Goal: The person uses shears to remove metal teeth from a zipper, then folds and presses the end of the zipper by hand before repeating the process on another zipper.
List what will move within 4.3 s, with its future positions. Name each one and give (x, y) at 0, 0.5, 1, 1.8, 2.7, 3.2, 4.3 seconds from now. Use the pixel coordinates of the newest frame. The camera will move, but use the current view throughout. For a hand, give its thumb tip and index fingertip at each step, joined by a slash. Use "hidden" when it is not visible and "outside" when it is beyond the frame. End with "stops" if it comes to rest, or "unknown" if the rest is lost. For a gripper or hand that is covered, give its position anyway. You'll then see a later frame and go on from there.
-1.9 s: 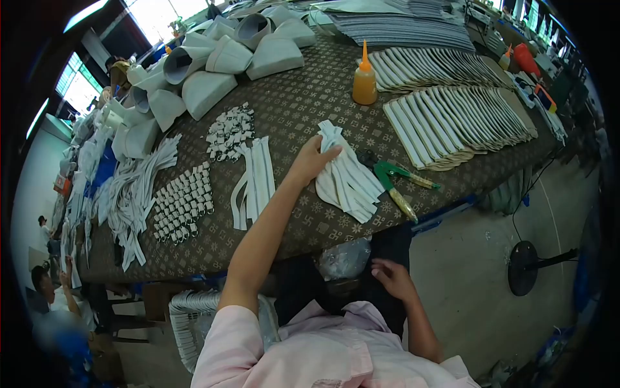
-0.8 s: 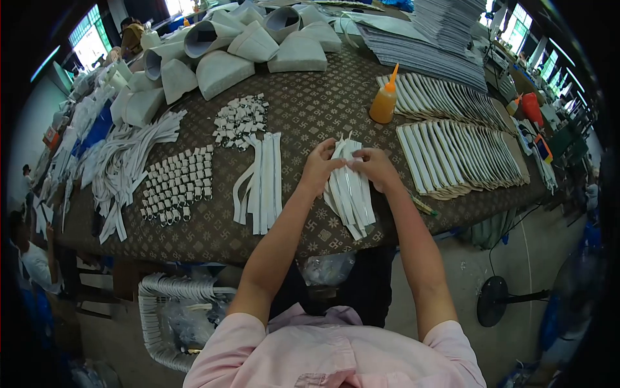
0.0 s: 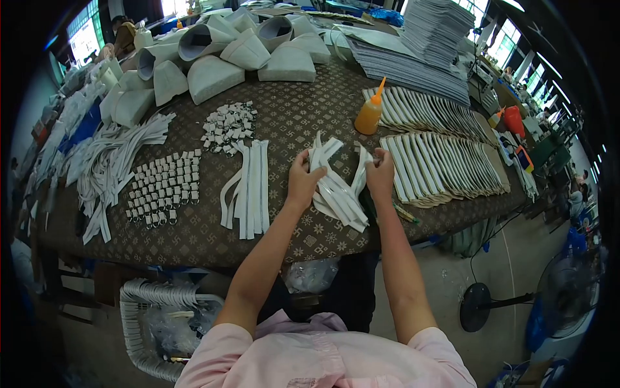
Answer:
white metal-toothed zipper: (360, 173) (440, 195) (341, 263) (329, 271) (330, 268) (327, 271) (326, 280)
left hand: (326, 169)/(314, 152) (332, 165)/(314, 141) (333, 262)/(343, 253) (321, 262)/(319, 251) (320, 270)/(323, 261) (316, 275)/(321, 266) (316, 280)/(319, 279)
right hand: (370, 161)/(378, 151) (467, 189)/(471, 180) (351, 249)/(348, 228) (328, 275)/(325, 272) (328, 276)/(332, 268) (328, 280)/(333, 271) (332, 281)/(331, 279)

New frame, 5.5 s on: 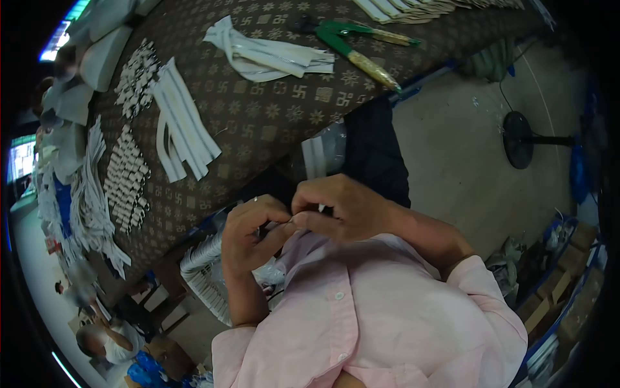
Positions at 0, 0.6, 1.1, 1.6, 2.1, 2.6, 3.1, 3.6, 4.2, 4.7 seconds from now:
green-handled shears: (339, 38) (339, 38) (339, 38) (339, 38) (339, 38) (339, 38) (339, 38) (339, 38) (347, 42) (357, 176)
white metal-toothed zipper: (296, 217) (303, 181) (299, 185) (311, 200) (317, 207) (316, 199) (316, 197) (321, 188) (278, 187) (276, 180)
left hand: (295, 226)/(289, 221) (296, 185)/(299, 179) (306, 200)/(304, 193) (307, 209)/(304, 203) (310, 208)/(310, 195) (314, 206)/(311, 189) (316, 200)/(311, 192) (315, 191)/(319, 185) (267, 186)/(286, 180) (270, 182)/(278, 184)
right hand: (301, 219)/(305, 210) (321, 168)/(318, 172) (313, 184)/(312, 180) (323, 197)/(323, 192) (331, 204)/(327, 198) (328, 198)/(328, 191) (327, 196)/(327, 190) (331, 179)/(333, 171) (392, 77)/(384, 27) (375, 208)/(368, 171)

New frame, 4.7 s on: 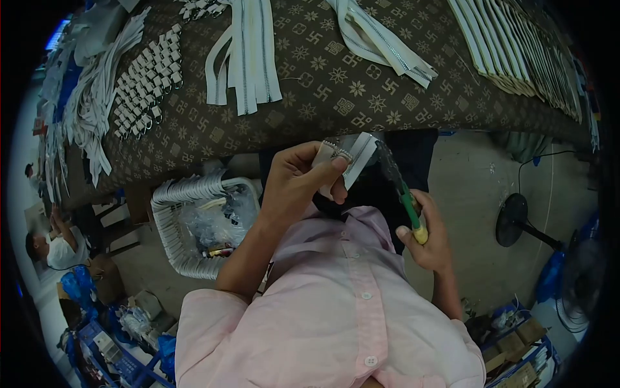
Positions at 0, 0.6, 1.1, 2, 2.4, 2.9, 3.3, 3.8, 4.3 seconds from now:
green-handled shears: (402, 189) (372, 195) (373, 196) (370, 199) (371, 197) (373, 197) (372, 200) (370, 200) (366, 206)
white metal-toothed zipper: (349, 159) (329, 167) (333, 167) (336, 168) (335, 169) (326, 174) (328, 173) (328, 172) (320, 171)
left hand: (343, 158)/(346, 164) (324, 159)/(325, 168) (329, 159)/(332, 168) (331, 162)/(336, 170) (328, 163)/(327, 172) (318, 162)/(325, 166) (323, 163)/(327, 170) (323, 162)/(327, 169) (321, 177)/(323, 177)
right hand: (405, 226)/(415, 191) (386, 235)/(396, 193) (392, 237)/(395, 198) (389, 236)/(388, 207) (398, 231)/(398, 198) (393, 237)/(398, 196) (393, 240)/(393, 199) (391, 234)/(390, 207) (391, 234)/(391, 207)

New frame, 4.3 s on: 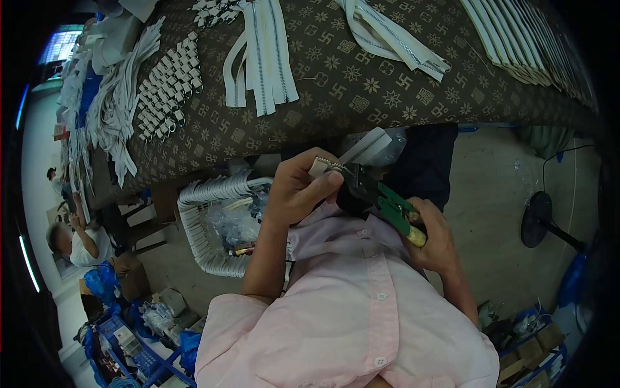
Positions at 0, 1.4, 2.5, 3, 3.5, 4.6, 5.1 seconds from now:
green-handled shears: (385, 203) (428, 136) (388, 190) (387, 192) (391, 194) (379, 213) (443, 202)
white metal-toothed zipper: (335, 167) (355, 173) (314, 161) (322, 161) (327, 163) (325, 178) (290, 180)
left hand: (336, 173)/(338, 173) (321, 142)/(368, 119) (328, 159)/(336, 156) (335, 161)/(341, 164) (338, 162)/(344, 166) (334, 173)/(336, 181) (299, 175)/(304, 182)
right hand: (410, 231)/(409, 203) (378, 184)/(384, 163) (407, 228)/(410, 187) (407, 233)/(410, 189) (417, 233)/(415, 190) (391, 258)/(386, 222) (424, 236)/(434, 203)

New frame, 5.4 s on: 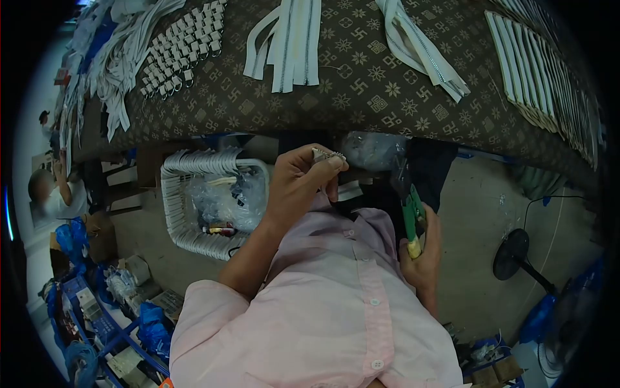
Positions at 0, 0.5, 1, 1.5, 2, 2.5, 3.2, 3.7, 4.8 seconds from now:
green-handled shears: (411, 207) (441, 181) (502, 89) (483, 75) stops
white metal-toothed zipper: (331, 162) (299, 127) (300, 33) (298, 27) stops
white metal-toothed zipper: hidden hidden hidden hidden hidden hidden outside (380, 80) (427, 276)
bunch of white zippers: (418, 48) (418, 48) (418, 48) (431, 34) (421, 2) (469, 19) (432, 29) (389, 26) (399, 53)
left hand: (335, 160)/(340, 169) (306, 132)/(298, 83) outside (417, 5)/(414, 6) outside outside outside outside (431, 48)/(422, 22)
right hand: (408, 240)/(425, 205) (436, 219)/(463, 187) (509, 131)/(539, 116) (454, 24)/(464, 17) outside outside outside (392, 133)/(391, 130) (461, 265)/(455, 257)

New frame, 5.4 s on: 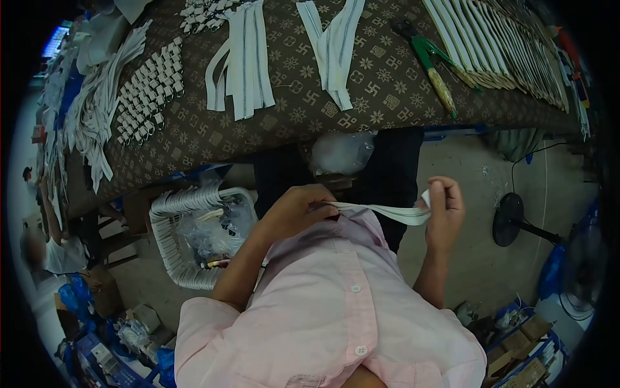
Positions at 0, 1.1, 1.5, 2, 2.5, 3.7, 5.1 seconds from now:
white metal-toothed zipper: (386, 210) (354, 175) (347, 180) (347, 178) (347, 175) (347, 190) (338, 206)
left hand: (338, 215)/(340, 208) (346, 172)/(347, 166) (338, 179)/(343, 166) (337, 180)/(344, 168) (335, 175)/(339, 166) (343, 186)/(339, 185) (343, 198)/(336, 199)
right hand: (444, 187)/(437, 183) (353, 180)/(354, 174) (349, 180)/(348, 173) (347, 180)/(349, 174) (348, 178)/(349, 172) (354, 189)/(355, 181) (347, 195)/(349, 201)

